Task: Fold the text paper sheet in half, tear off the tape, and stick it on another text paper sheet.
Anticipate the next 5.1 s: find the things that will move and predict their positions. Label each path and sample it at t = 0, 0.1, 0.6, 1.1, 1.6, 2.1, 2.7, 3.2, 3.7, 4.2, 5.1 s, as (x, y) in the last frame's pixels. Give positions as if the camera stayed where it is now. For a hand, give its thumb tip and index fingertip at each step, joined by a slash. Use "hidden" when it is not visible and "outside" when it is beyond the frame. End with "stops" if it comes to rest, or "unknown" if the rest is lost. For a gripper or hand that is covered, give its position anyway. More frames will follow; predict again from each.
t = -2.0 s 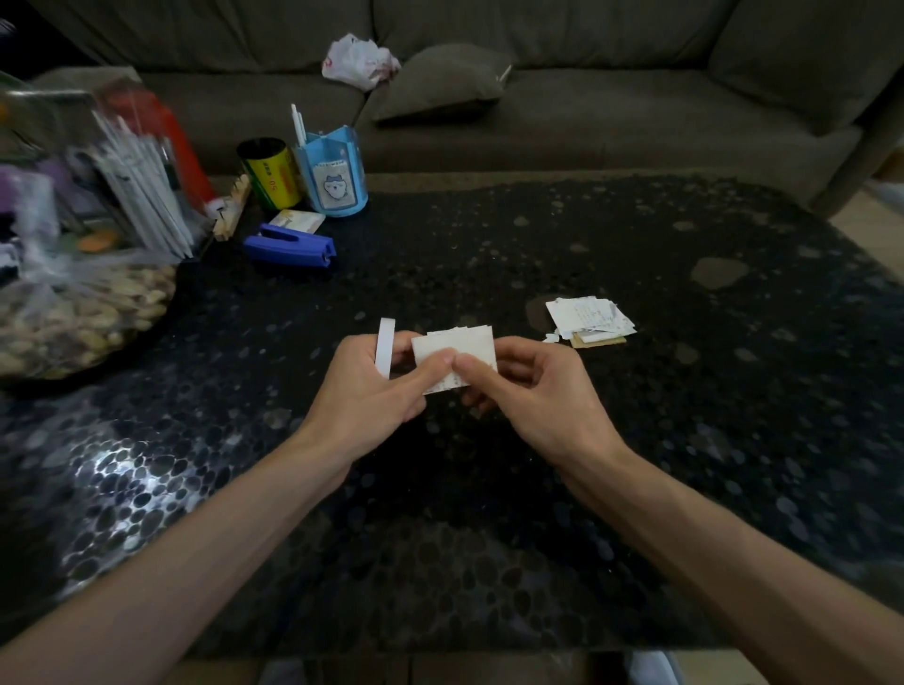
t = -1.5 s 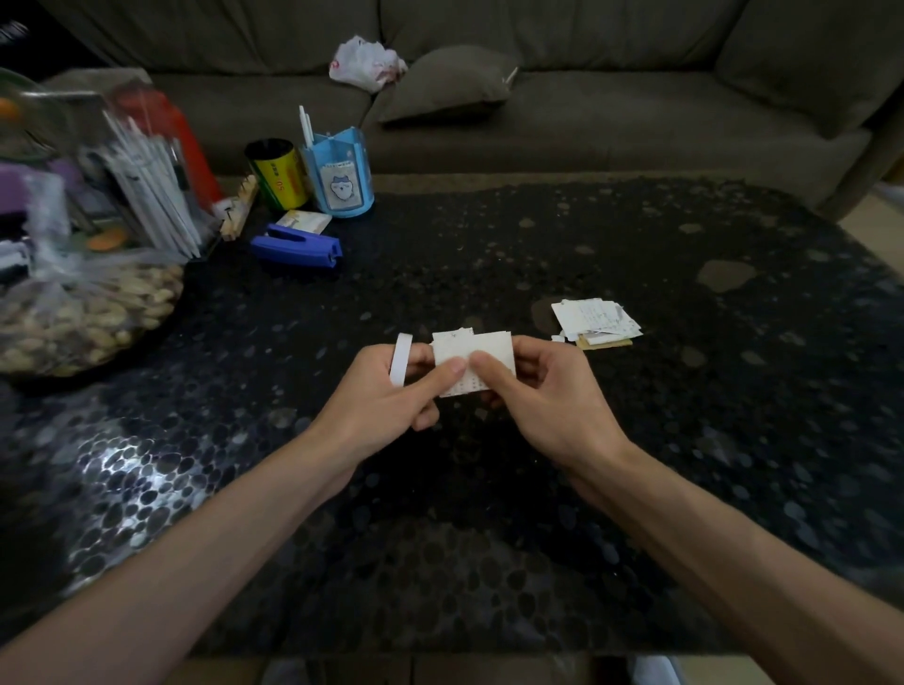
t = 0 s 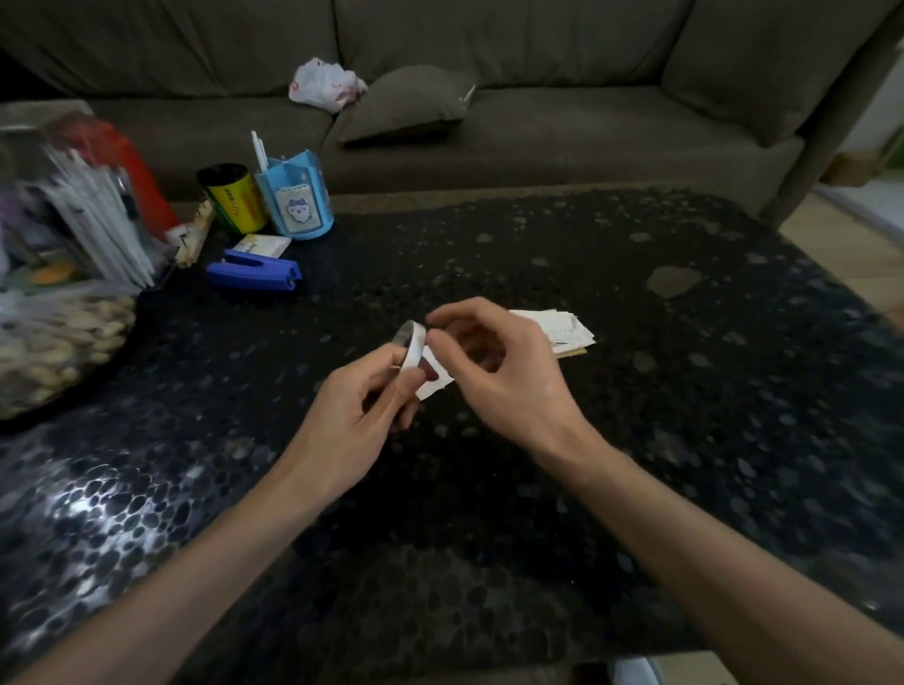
white tape roll: (410, 346) (402, 347) (392, 341) (389, 346) (391, 350) (390, 349) (397, 347) (390, 346) (382, 344) (387, 361) (401, 376)
left hand: (418, 366)/(437, 379) (420, 372)/(445, 362) (410, 371)/(438, 358) (413, 378)/(427, 386) (412, 377)/(432, 384) (409, 376)/(427, 385) (405, 356)/(430, 366) (401, 362)/(425, 362) (400, 358)/(422, 366) (403, 365)/(427, 380) (398, 352)/(417, 392)
right hand: (433, 336)/(432, 325) (419, 351)/(415, 322) (420, 354)/(423, 319) (419, 363)/(422, 346) (424, 366)/(424, 348) (421, 367)/(423, 337) (422, 354)/(426, 343) (416, 364)/(414, 343) (416, 367)/(413, 336) (411, 364)/(411, 364) (426, 360)/(422, 310)

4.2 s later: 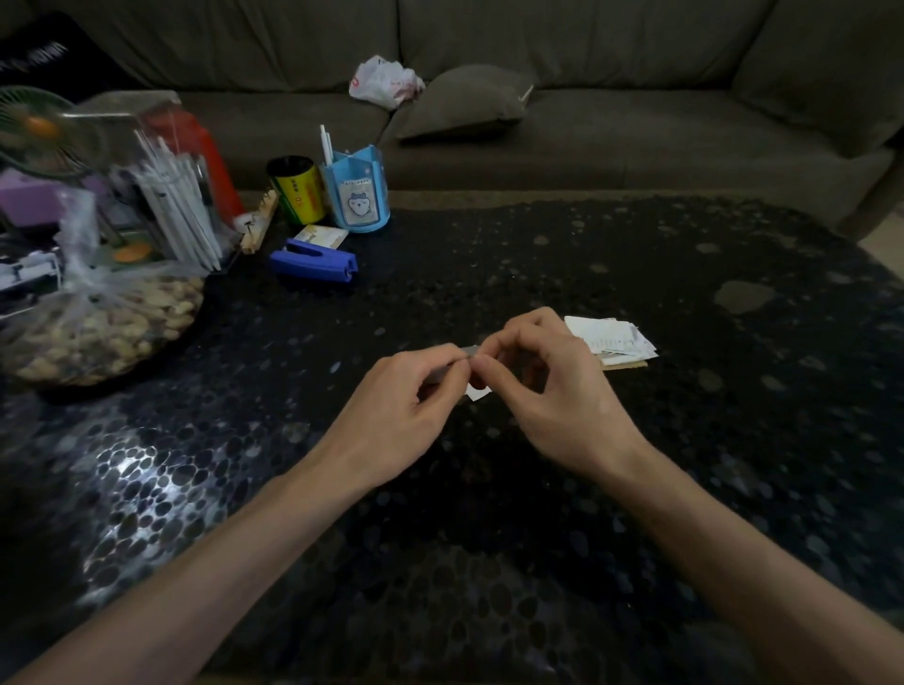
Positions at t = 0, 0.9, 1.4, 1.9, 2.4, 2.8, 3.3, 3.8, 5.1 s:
white tape roll: (452, 360) (468, 377) (453, 391) (370, 346) stops
small piece of tape: hidden (483, 308) (464, 336) (450, 324) stops
left hand: (468, 365)/(490, 382) (468, 352)/(483, 394) (503, 393)/(532, 428) (447, 333)/(452, 329) (444, 336)/(450, 327) (446, 330)/(453, 325) (449, 333)/(456, 328) (448, 334)/(455, 328) (441, 337)/(448, 335)
right hand: (476, 365)/(476, 365) (492, 362)/(491, 311) (475, 376)/(472, 338) (488, 378)/(458, 322) stops

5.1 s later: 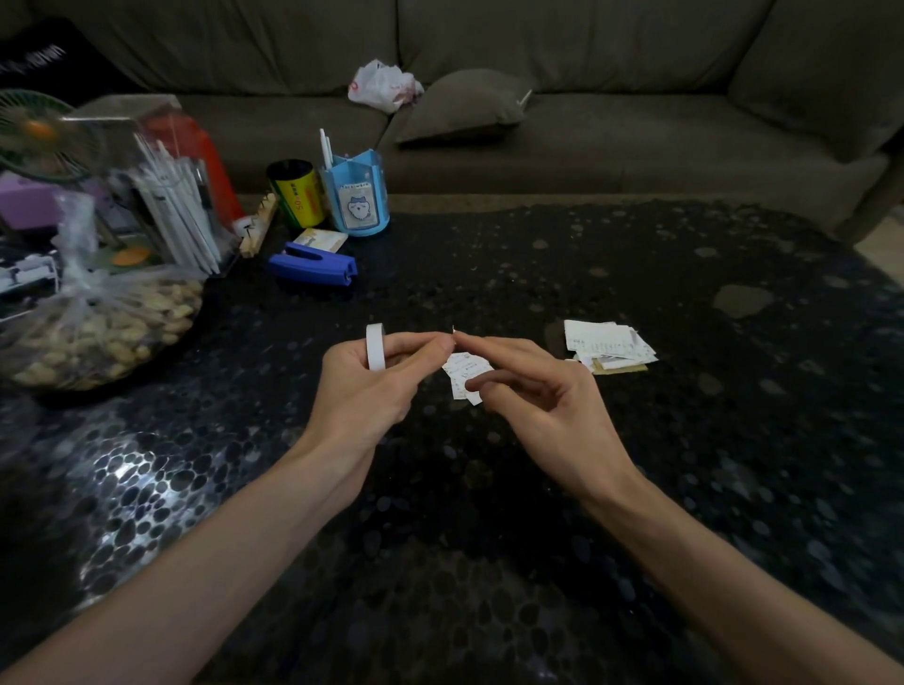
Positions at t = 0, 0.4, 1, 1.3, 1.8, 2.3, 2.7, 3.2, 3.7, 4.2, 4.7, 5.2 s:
small piece of tape: (453, 332) (453, 332) (454, 331) (454, 332) (453, 333) (480, 350) (464, 341) (457, 334) stops
left hand: (443, 342)/(449, 340) (445, 340)/(452, 339) (449, 342)/(454, 336) (448, 344)/(454, 336) (451, 347)/(453, 340) (462, 343)/(465, 335) (466, 348)/(465, 347) (453, 346)/(460, 348) stops
right hand: (489, 388)/(459, 334) (488, 388)/(460, 333) (489, 388)/(460, 332) (487, 387)/(459, 333) (479, 383)/(458, 341) (495, 352)/(474, 356) (490, 370)/(467, 348) (492, 381)/(462, 341) stops

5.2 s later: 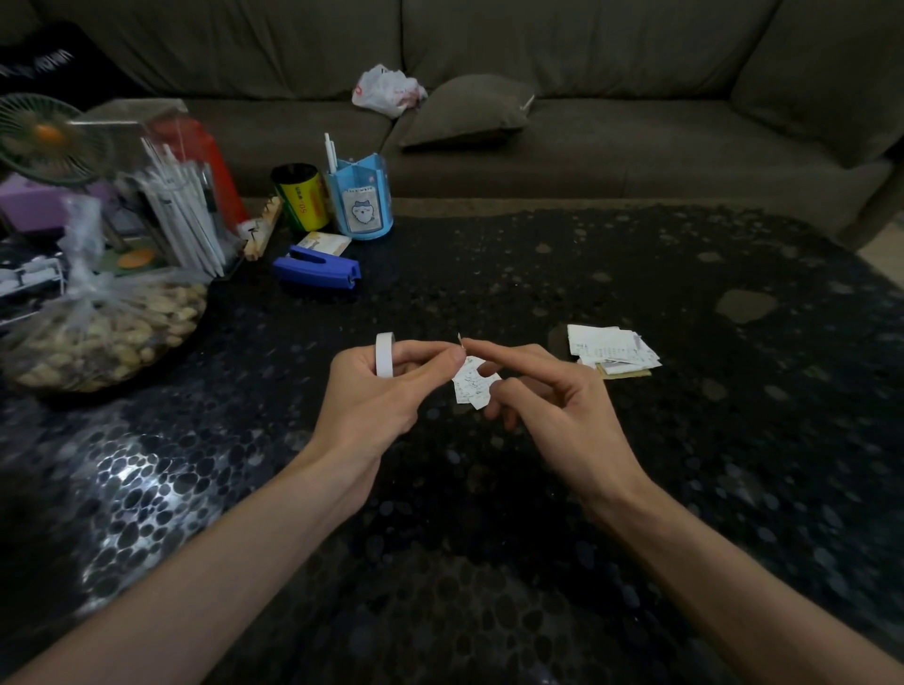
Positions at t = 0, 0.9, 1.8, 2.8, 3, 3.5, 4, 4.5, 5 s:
white tape roll: (384, 354) (391, 357) (404, 375) (421, 373) (419, 372) (414, 370) (397, 362) (380, 353) (385, 360)
small piece of tape: (460, 340) (466, 353) (496, 327) (496, 364) (488, 373) (490, 367) (474, 360) (454, 353) (455, 353)
left hand: (458, 351)/(462, 355) (462, 363)/(467, 365) (468, 377)/(474, 379) (479, 386)/(491, 348) (477, 390)/(492, 356) (476, 384)/(487, 361) (464, 367)/(468, 359) (445, 355)/(445, 348) (444, 353)/(454, 346)
right hand: (497, 390)/(467, 345) (504, 377)/(472, 364) (508, 365)/(512, 322) (520, 404)/(496, 375) (502, 411)/(483, 382) (499, 407)/(485, 377) (486, 410)/(470, 371) (479, 405)/(460, 343) (475, 411)/(472, 331)

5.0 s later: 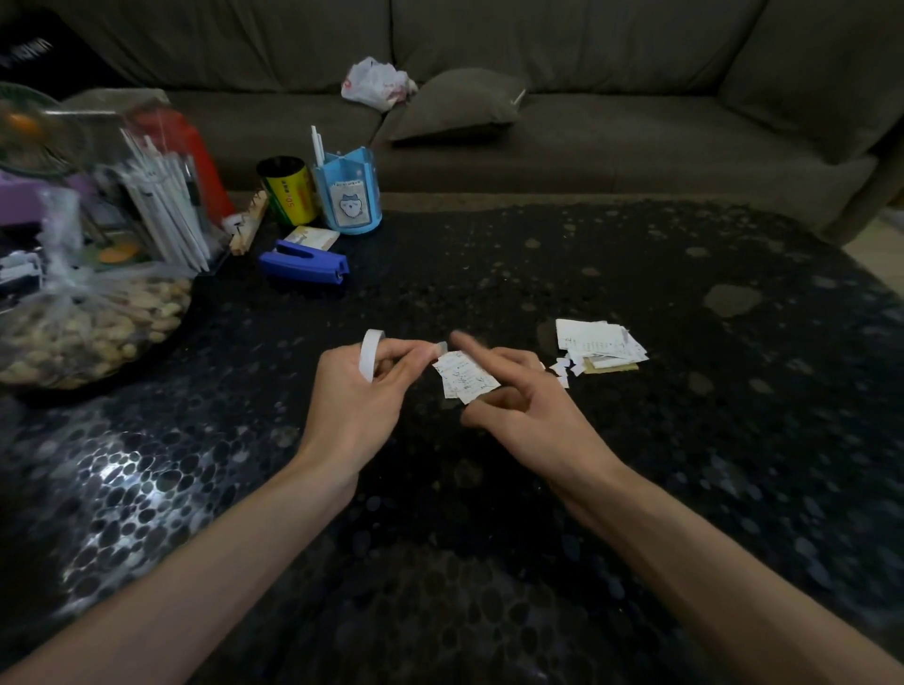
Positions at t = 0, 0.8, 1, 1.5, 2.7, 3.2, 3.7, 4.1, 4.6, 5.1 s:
white tape roll: (370, 354) (360, 355) (359, 354) (356, 351) (387, 371) (378, 378) (391, 388) (387, 386) (386, 389) (383, 397)
folded text paper sheet: (466, 376) (461, 374) (460, 375) (454, 441) stops
small piece of tape: (441, 347) (426, 347) (425, 347) (421, 341) (451, 391) (449, 402) (468, 394) (465, 396) (474, 390) (459, 430)
left hand: (430, 348)/(440, 340) (392, 334)/(424, 352) (393, 335)/(426, 352) (387, 330)/(421, 344) (424, 360)/(447, 389) (431, 386)/(431, 409) (443, 451)/(444, 393) (451, 456)/(436, 416) (453, 442)/(434, 410) (449, 443)/(428, 435)
right hand: (461, 405)/(458, 326) (470, 388)/(480, 376) (471, 389)/(477, 380) (472, 438)/(464, 420) (461, 383)/(454, 386) (454, 397)/(454, 404) (478, 389)/(473, 395) (471, 392)/(470, 395) (492, 382)/(477, 389) (469, 399)/(456, 427)

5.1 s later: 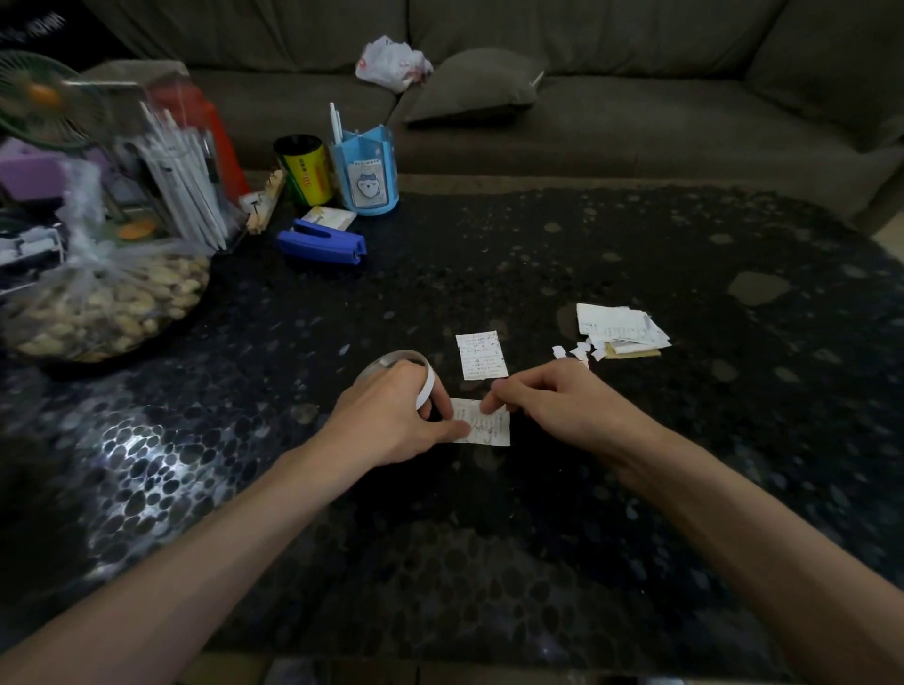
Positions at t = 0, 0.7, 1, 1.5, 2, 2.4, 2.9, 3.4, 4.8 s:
white tape roll: (404, 377) (407, 376) (405, 373) (400, 372) (400, 373) (395, 372) (398, 371) (399, 371) (375, 337)
small text paper sheet: (482, 354) (482, 354) (482, 354) (482, 354) (482, 354) (482, 354) (482, 354) (482, 354) (449, 362)
left hand: (469, 425)/(448, 416) (461, 426)/(453, 410) (469, 417)/(454, 408) (473, 418)/(448, 407) (475, 418)/(447, 408) (473, 419)/(447, 407) (467, 430)/(447, 405) (465, 429)/(449, 399) (438, 350)/(431, 326)
right hand: (491, 380)/(477, 408) (484, 392)/(474, 416) (486, 392)/(474, 416) (483, 395)/(475, 415) (488, 397)/(486, 403) (476, 414)/(490, 407) (476, 402)/(491, 398) (472, 399)/(492, 390) (455, 368)/(449, 325)

